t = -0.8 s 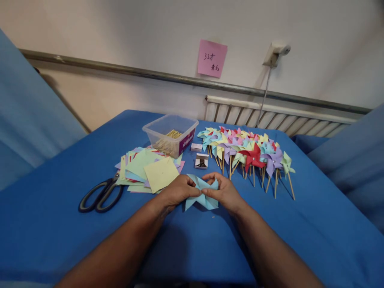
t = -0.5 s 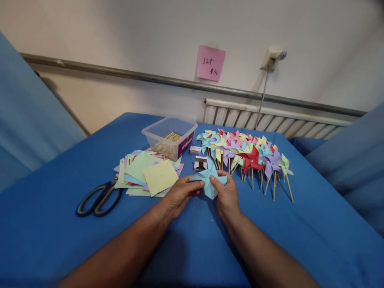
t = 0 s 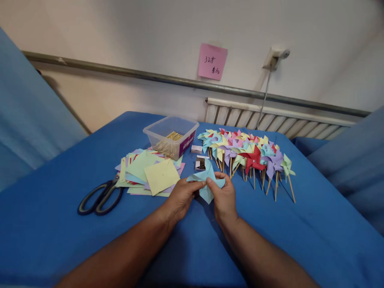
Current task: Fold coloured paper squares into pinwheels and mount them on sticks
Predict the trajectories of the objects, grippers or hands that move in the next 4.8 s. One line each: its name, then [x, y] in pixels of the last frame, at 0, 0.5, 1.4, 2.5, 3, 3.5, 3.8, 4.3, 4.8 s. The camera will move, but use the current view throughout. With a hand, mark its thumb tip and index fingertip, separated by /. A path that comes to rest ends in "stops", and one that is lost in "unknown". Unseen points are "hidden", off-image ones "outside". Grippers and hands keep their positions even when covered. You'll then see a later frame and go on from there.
light blue paper pinwheel: [207, 181] [197, 176] [198, 176] [202, 181] [203, 181] [203, 182] [206, 181] [203, 188] [200, 180]
left hand: [208, 183]/[207, 181] [197, 177]/[198, 172] [200, 178]/[200, 176] [204, 183]/[204, 180] [205, 184]/[204, 182] [205, 185]/[207, 179] [205, 183]/[203, 174] [203, 193]/[201, 189] [199, 184]/[194, 183]
right hand: [208, 178]/[214, 175] [206, 186]/[208, 171] [207, 182]/[209, 185] [205, 183]/[210, 188] [205, 184]/[210, 189] [206, 183]/[213, 171] [207, 182]/[213, 173] [202, 191]/[206, 179] [213, 176]/[213, 173]

